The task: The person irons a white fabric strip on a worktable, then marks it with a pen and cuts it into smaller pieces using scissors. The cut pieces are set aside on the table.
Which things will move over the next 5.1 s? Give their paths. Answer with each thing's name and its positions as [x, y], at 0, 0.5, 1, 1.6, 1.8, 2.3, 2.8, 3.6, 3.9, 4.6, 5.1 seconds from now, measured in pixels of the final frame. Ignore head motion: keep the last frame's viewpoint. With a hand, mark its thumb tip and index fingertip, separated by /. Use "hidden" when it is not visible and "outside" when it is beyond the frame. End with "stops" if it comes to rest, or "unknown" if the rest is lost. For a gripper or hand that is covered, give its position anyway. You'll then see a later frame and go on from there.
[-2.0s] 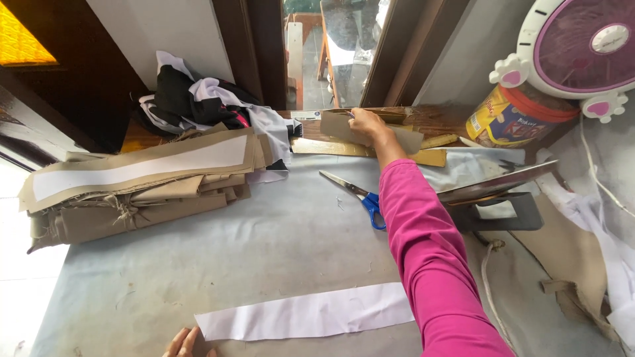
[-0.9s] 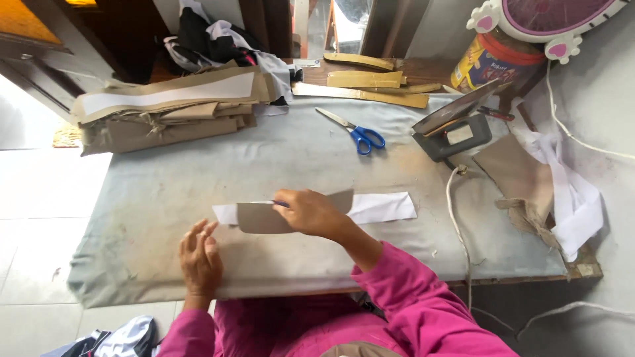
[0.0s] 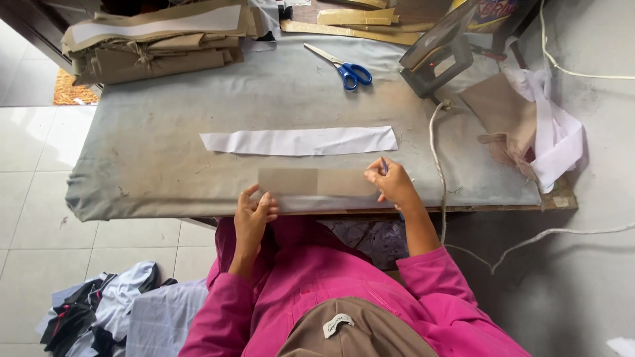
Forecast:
cardboard pattern template: [319, 182] [327, 179] [334, 177] [330, 140] [334, 141] [332, 139] [334, 139] [334, 141] [336, 141] [326, 140] [327, 140]
blue pen: [384, 167] [383, 171] [396, 176] [385, 131] [393, 141] [394, 147] [396, 148] [394, 147] [416, 143] [357, 117] [288, 101]
left hand: [267, 193]/[257, 187] [291, 196]/[284, 179] [277, 181]/[280, 178] [305, 166]/[298, 146] [312, 168]/[302, 150] [311, 169]/[304, 149] [314, 172]/[311, 150] [324, 161]/[329, 145] [327, 160]/[330, 147] [344, 164]/[343, 147] [343, 163]/[339, 152]
right hand: [368, 176]/[368, 172] [371, 177]/[373, 159] [385, 176]/[376, 172] [377, 139]/[380, 125] [380, 151]/[387, 134] [384, 152]/[388, 141] [386, 150]/[391, 141] [385, 152]/[391, 141] [400, 142]/[399, 141] [361, 114]/[357, 119] [290, 118]/[285, 107]

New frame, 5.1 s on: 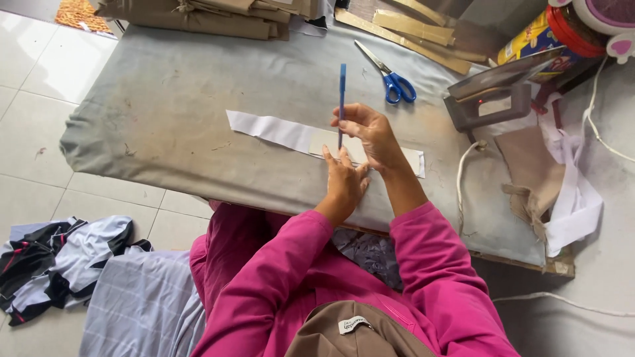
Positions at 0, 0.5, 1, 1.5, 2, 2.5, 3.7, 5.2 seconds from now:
cardboard pattern template: [359, 151] [370, 152] [370, 152] [371, 152] [376, 152] [378, 151] [375, 151] [359, 149]
blue pen: [341, 105] [320, 116] [316, 118] [314, 116] [319, 107] [320, 103] [324, 104] [395, 121]
left hand: [370, 179]/[367, 165] [368, 178]/[358, 168] [370, 177]/[353, 169] [369, 177]/[350, 166] [373, 185]/[363, 173] [371, 182]/[362, 170] [369, 179]/[359, 169] [353, 160]/[370, 161]
right hand: [339, 123]/[335, 109] [313, 127]/[314, 125] [311, 130]/[311, 127] [309, 126]/[311, 123] [314, 116]/[315, 114] [314, 113]/[316, 111] [318, 114]/[322, 109] [385, 127]/[389, 126]

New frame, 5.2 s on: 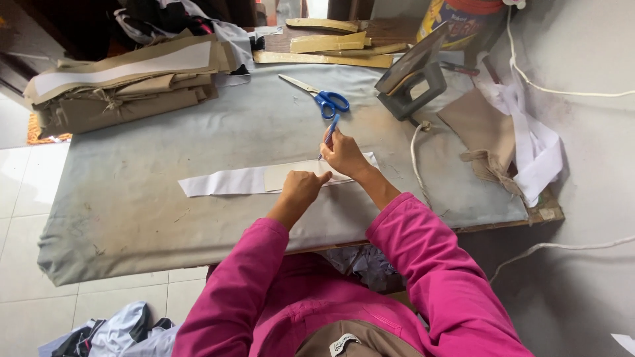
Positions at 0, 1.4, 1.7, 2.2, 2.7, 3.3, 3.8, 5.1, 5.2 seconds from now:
blue pen: [328, 136] [385, 135] [385, 142] [392, 158] [393, 161] [395, 162] [366, 165] [354, 161] [353, 161]
left hand: [311, 182]/[328, 176] [310, 176]/[330, 174] [309, 176]/[330, 172] [311, 177]/[332, 173] [310, 177]/[332, 173] [307, 177]/[332, 173] [309, 177]/[331, 173] [269, 184]/[282, 184] [267, 184]/[283, 184]
right hand: [321, 145]/[325, 142] [376, 143]/[379, 139] [379, 148]/[381, 143] [382, 164]/[384, 161] [384, 168]/[386, 165] [384, 168]/[387, 164] [356, 170]/[360, 167] [345, 172]/[348, 167] [344, 172]/[347, 169]

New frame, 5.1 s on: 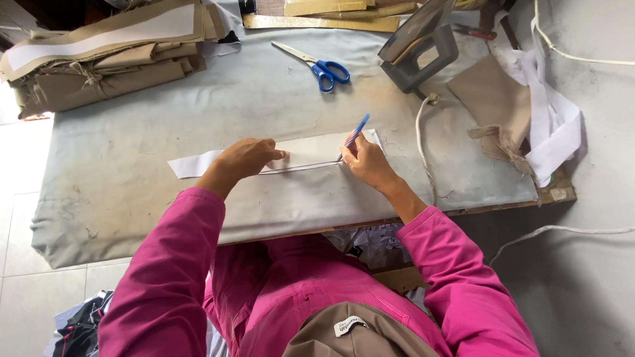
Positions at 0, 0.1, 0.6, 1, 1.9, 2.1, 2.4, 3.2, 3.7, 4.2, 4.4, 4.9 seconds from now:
white fabric strip: [206, 163] [206, 163] [206, 163] [206, 163] [206, 163] [206, 163] [206, 163] [206, 163] [206, 163] [289, 153] [277, 166] [212, 183]
cardboard pattern template: [306, 152] [304, 152] [307, 150] [306, 148] [309, 152] [309, 153] [310, 152] [334, 198] [469, 124] stops
blue pen: [353, 137] [353, 137] [351, 139] [307, 146] [285, 155] [282, 156] [282, 157] [360, 181] [497, 130] [493, 136] stops
blue-handled scissors: [316, 63] [316, 63] [316, 63] [316, 63] [316, 63] [316, 63] [316, 63] [316, 63] [316, 63] [316, 63] [311, 63] [335, 96]
left hand: [263, 162]/[277, 162] [260, 162]/[277, 162] [258, 160]/[280, 161] [258, 159]/[277, 161] [263, 161]/[268, 163] [261, 159]/[267, 163] [262, 158]/[267, 161] [302, 203]/[311, 193] [247, 183]/[243, 165] [229, 159]/[229, 148] [231, 196]/[216, 179] [227, 222]/[236, 211]
right hand: [343, 149]/[347, 144] [342, 149]/[346, 146] [337, 148]/[339, 148] [294, 155]/[297, 157] [266, 161]/[267, 163] [264, 161]/[266, 163] [265, 162]/[266, 165] [367, 207]/[372, 186] [481, 144]/[484, 142] [368, 115]/[364, 110] [322, 75]/[325, 62] [342, 104]/[341, 111]

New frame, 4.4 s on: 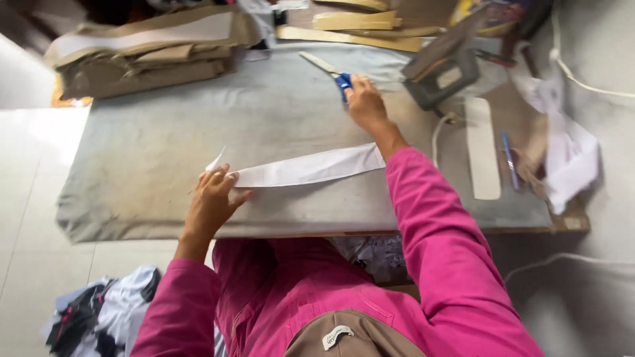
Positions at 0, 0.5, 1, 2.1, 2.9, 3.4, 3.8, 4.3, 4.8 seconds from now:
white fabric strip: [295, 171] [233, 179] stops
blue-handled scissors: [337, 76] [356, 109] [402, 176] [418, 188] [419, 183] [414, 181] [416, 183] [398, 178] [336, 132]
left hand: [250, 194]/[237, 176] [244, 217]/[252, 209] [301, 190]/[304, 183] [255, 192]/[272, 187] [266, 211]/[275, 205] [294, 178]/[288, 158] [303, 191]/[299, 164] [310, 191]/[305, 163] [304, 196]/[308, 184]
right hand: [348, 88]/[351, 76] [364, 117]/[362, 124] [388, 199]/[393, 199] [392, 195]/[394, 198] [393, 195]/[400, 197] [391, 196]/[399, 204] [391, 198]/[399, 201] [386, 197]/[396, 199] [338, 158]/[347, 149]

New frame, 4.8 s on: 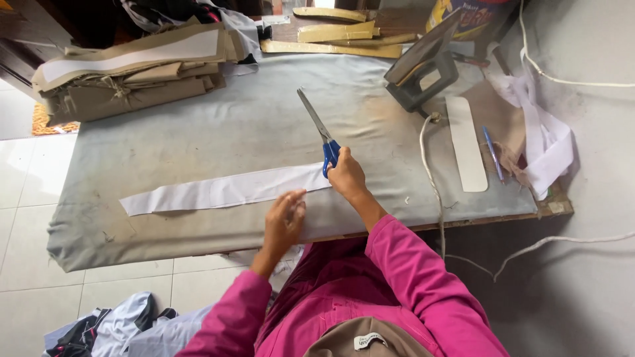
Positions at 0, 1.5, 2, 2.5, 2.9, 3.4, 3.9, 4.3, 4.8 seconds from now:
white fabric strip: [228, 190] [248, 198] [252, 202] stops
blue-handled scissors: [326, 140] [329, 208] [325, 213] [327, 215] [327, 216] [328, 216] [330, 216] [333, 219] [335, 220]
left hand: [303, 204]/[305, 191] [303, 161]/[302, 149] [304, 163]/[296, 156] [304, 166]/[296, 161] [305, 168]/[297, 163] stops
right hand: [331, 165]/[339, 155] [323, 236]/[325, 233] [320, 242]/[321, 237] [322, 244]/[321, 238] [322, 244]/[321, 238] [323, 244]/[321, 238] [326, 244]/[327, 241] [328, 245]/[330, 246] [329, 244]/[332, 248]

